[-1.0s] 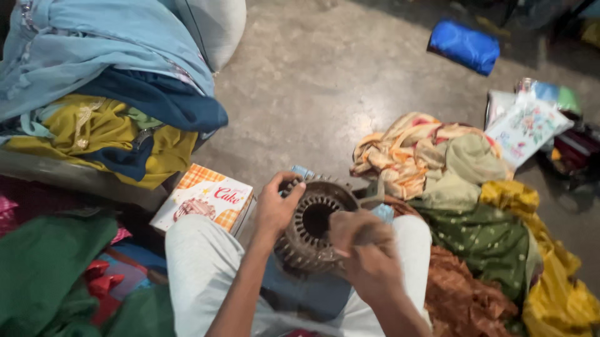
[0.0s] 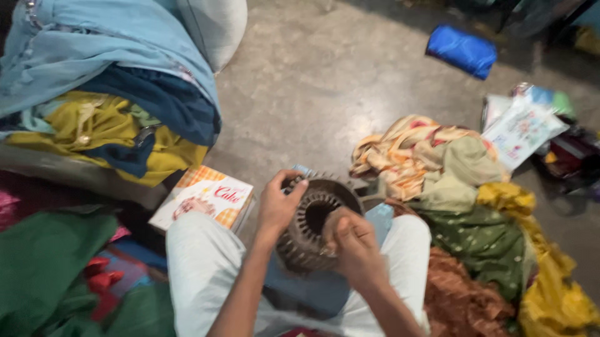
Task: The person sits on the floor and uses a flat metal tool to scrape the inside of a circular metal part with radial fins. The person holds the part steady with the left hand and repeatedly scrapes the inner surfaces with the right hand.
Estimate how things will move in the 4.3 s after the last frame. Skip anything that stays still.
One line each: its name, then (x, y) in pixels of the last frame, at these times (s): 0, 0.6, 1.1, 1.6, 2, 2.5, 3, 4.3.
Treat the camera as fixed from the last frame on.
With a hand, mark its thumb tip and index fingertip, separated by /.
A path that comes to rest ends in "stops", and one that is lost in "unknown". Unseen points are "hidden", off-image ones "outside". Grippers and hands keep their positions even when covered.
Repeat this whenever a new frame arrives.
flat dark metal scraping tool: (339, 239) (339, 244) (352, 242) (369, 238) (442, 198) (384, 220) (360, 213) (366, 205)
right hand: (340, 221)/(332, 243) (349, 226)/(338, 247) (345, 237)/(344, 257) (348, 238)/(351, 252) (459, 210)/(429, 229) (407, 217)/(382, 231) (364, 211)/(359, 217) (362, 203)/(345, 216)

